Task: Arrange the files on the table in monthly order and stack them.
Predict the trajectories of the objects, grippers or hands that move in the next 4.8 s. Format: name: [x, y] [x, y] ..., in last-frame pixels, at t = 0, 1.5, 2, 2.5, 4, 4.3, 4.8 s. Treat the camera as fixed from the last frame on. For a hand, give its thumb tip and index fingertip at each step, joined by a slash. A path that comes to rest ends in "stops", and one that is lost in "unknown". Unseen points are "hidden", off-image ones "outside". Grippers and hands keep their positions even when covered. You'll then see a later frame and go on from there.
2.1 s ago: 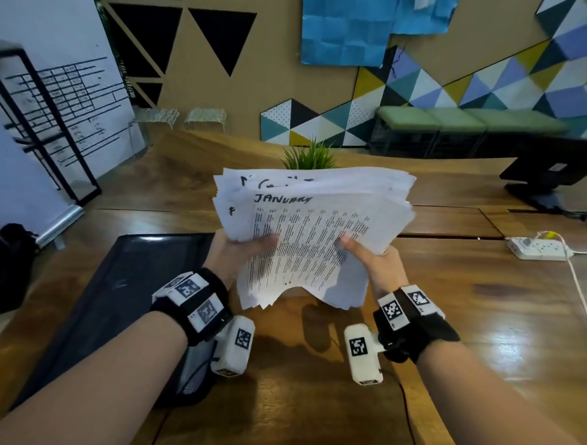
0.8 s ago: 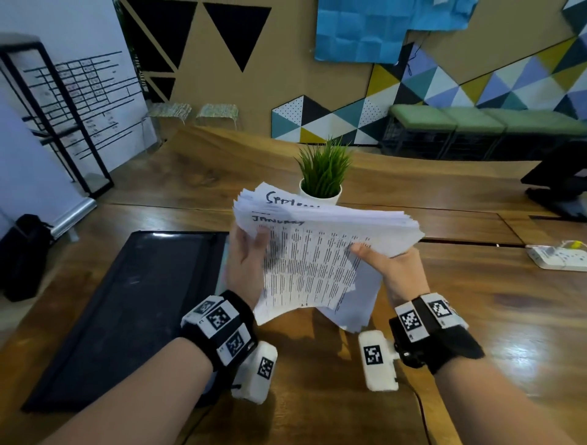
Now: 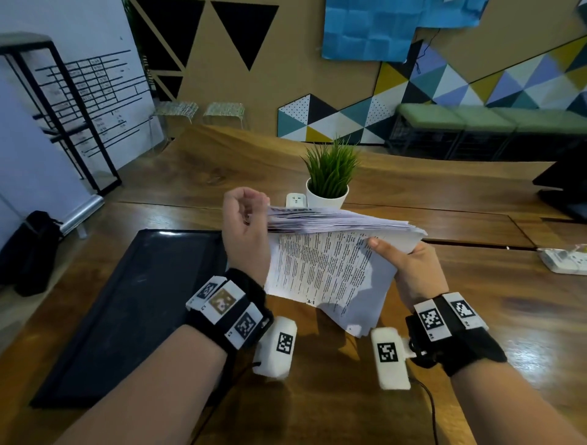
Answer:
stack of printed papers: [335, 261] [337, 248] [330, 249] [332, 252] [337, 258] stops
left hand: [270, 193]/[264, 195] [270, 224]/[277, 218] [269, 223]/[280, 219] [268, 223]/[284, 222] [284, 186]/[280, 185] [272, 192]/[276, 198] [281, 195]/[284, 203]
right hand: [375, 246]/[368, 232] [397, 229]/[451, 187] [412, 213]/[405, 206] [414, 206]/[414, 210] [371, 253]/[378, 242] [375, 251]/[378, 242] [376, 247]/[379, 231]

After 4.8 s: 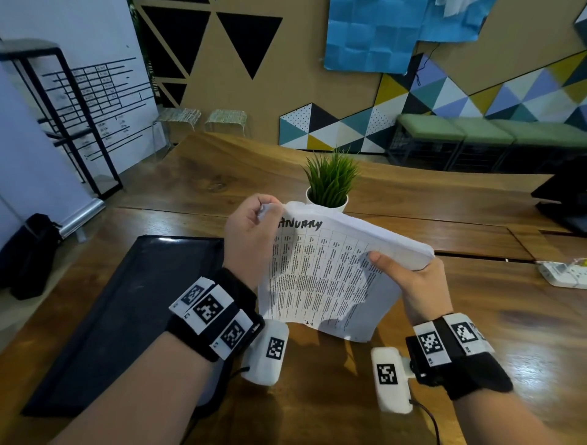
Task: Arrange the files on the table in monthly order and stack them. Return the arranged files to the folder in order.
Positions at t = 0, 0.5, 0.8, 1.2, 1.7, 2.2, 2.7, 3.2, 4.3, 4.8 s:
stack of printed papers: [332, 273] [328, 304] [341, 275] [324, 277] [317, 329] [276, 343] stops
black accordion folder: [136, 314] [136, 314] [136, 314] [136, 314] [136, 314] [136, 314] [137, 320] [135, 319] [146, 317] [146, 322]
sheets marked January: hidden hidden hidden hidden hidden [314, 328] [314, 328] [319, 326] [338, 314] [335, 328]
left hand: [280, 206]/[283, 213] [287, 273]/[290, 266] [283, 251]/[287, 239] [278, 275]/[280, 271] [280, 327]/[267, 312] [242, 335]/[201, 295] [185, 304]/[205, 274] [174, 323]/[195, 277] [181, 319]/[201, 271] [184, 316]/[203, 269]
right hand: [374, 259]/[377, 243] [356, 270]/[363, 256] [365, 264]/[374, 238] [348, 285]/[351, 273] [358, 340]/[366, 312] [335, 356]/[376, 328] [337, 358]/[380, 316] [358, 348]/[370, 338] [380, 333]/[382, 329] [372, 368]/[370, 349]

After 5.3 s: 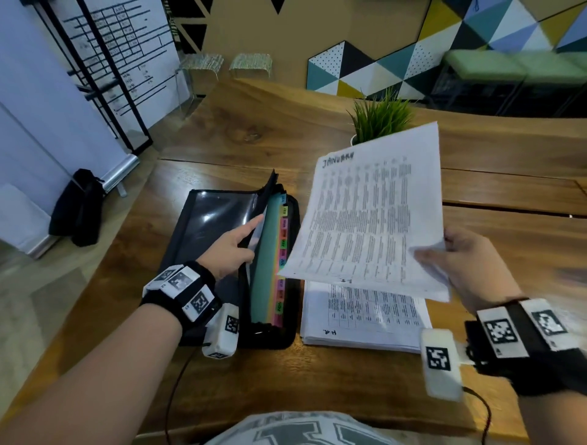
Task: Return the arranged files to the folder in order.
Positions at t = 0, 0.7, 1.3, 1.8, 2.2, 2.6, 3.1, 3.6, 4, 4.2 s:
black accordion folder: [237, 264] [232, 256] [232, 255] [247, 257] [252, 255] [255, 255] [257, 257] [261, 256] [259, 231] [251, 228]
sheets marked January: [371, 216] [319, 247] [315, 231] [296, 233] [275, 237] [278, 248] [278, 248] [278, 248] hidden hidden
sheets marked February: [365, 312] [365, 312] [365, 312] [365, 312] [365, 312] [365, 312] [382, 285] [393, 285] [402, 280] [405, 279]
left hand: [252, 258]/[265, 213] [258, 244]/[270, 201] [260, 236]/[272, 194] [272, 238]/[286, 195] [266, 234]/[281, 189] [264, 241]/[279, 197] [274, 248]/[289, 206] [264, 236]/[281, 192] [218, 193]/[246, 156] [207, 189]/[237, 168]
right hand: [414, 254]/[412, 234] [360, 275]/[358, 270] [351, 255]/[343, 243] [304, 252]/[303, 247] [281, 265]/[282, 273] [321, 258]/[322, 247] [402, 301]/[440, 276] [438, 289]/[439, 292] [451, 282]/[449, 282] [459, 283]/[453, 279]

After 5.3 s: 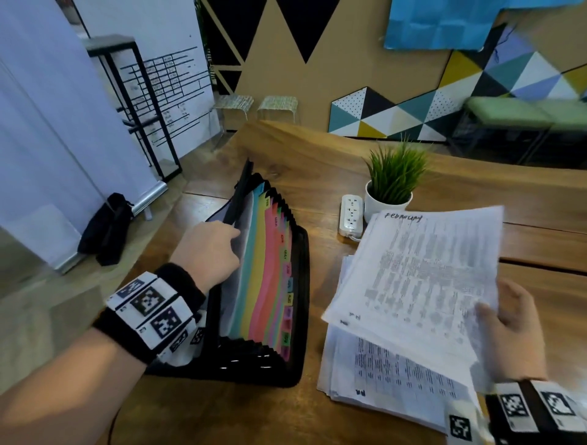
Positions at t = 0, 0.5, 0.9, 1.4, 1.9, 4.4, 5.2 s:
black accordion folder: [246, 289] [242, 272] [256, 279] [282, 282] [269, 274] [279, 295] [268, 300]
sheets marked February: [427, 280] [395, 276] [399, 330] [415, 322] [415, 322] [462, 260] [356, 275]
left hand: [232, 253]/[233, 240] [217, 238]/[220, 206] [225, 243]/[244, 212] [253, 241]/[266, 211] [264, 242]/[220, 235] [263, 271]/[276, 234] [271, 261]/[286, 228]
right hand: [482, 301]/[494, 277] [447, 277]/[426, 276] [447, 339]/[436, 339] [344, 308]/[346, 301] [343, 329]/[328, 304] [525, 290]/[523, 275] [401, 298]/[400, 276]

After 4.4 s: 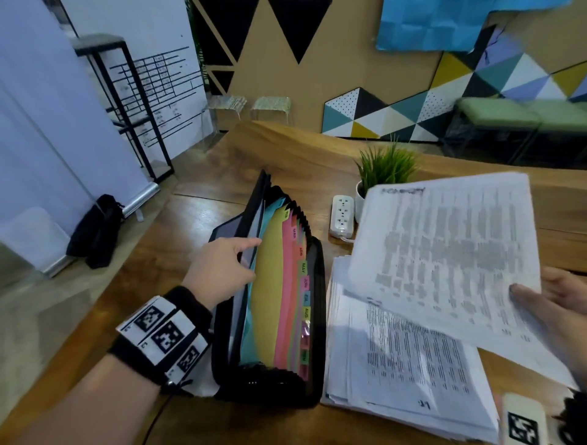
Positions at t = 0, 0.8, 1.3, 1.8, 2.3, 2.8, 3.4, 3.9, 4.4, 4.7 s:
black accordion folder: [266, 298] [255, 303] [255, 301] [277, 310] [277, 304] [282, 298] [283, 295] [280, 294] [281, 296] [279, 301]
sheets marked February: [449, 261] [341, 277] [334, 274] [292, 282] [286, 276] [274, 308] [273, 278] stops
sheets marked March: [415, 353] [415, 353] [415, 353] [415, 353] [415, 353] [415, 353] [434, 347] [448, 346] [445, 336] [446, 289]
left hand: [249, 274]/[263, 236] [258, 264]/[273, 230] [266, 267]/[284, 240] [264, 268]/[278, 232] [262, 264]/[275, 229] [264, 265]/[282, 230] [266, 270]/[276, 234] [260, 263]/[274, 231] [258, 263]/[274, 230] [270, 262]/[272, 232]
right hand: [512, 291]/[510, 275] [387, 300]/[386, 278] [376, 281]/[370, 257] [306, 289]/[317, 303] [302, 278]/[309, 298] [270, 300]/[275, 314] [450, 355]/[508, 354] [491, 351]/[500, 355] [486, 348]/[487, 344] [479, 309]/[478, 295]

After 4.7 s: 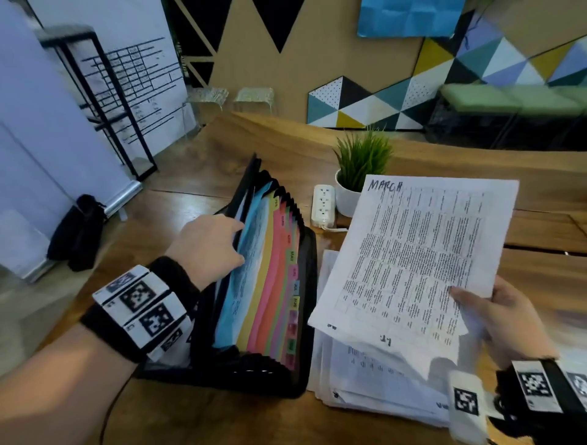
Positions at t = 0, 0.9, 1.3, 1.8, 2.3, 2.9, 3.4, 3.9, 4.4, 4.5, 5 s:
black accordion folder: [254, 292] [251, 290] [251, 290] [248, 290] [249, 287] [252, 288] [244, 286] [241, 285] [243, 290] [239, 289] [242, 283]
sheets marked March: [417, 271] [371, 199] [384, 190] [368, 215] [342, 227] [362, 240] [331, 276] [330, 268] [307, 274] [311, 271] [253, 261]
left hand: [243, 252]/[245, 222] [230, 251]/[245, 219] [230, 252]/[244, 220] [228, 250]/[242, 215] [228, 249]/[239, 217] [233, 251]/[250, 219] [235, 250]/[251, 217] [230, 249]/[247, 219] [231, 252]/[248, 216] [225, 250]/[242, 218] [230, 252]/[243, 212]
right hand: [450, 288]/[450, 274] [403, 217]/[412, 213] [425, 213]/[425, 205] [414, 230]/[413, 220] [392, 239]/[391, 233] [406, 251]/[406, 243] [366, 284]/[364, 271] [368, 278]/[368, 261] [344, 276]/[342, 260] [353, 272]/[350, 260] [285, 260]/[281, 244]

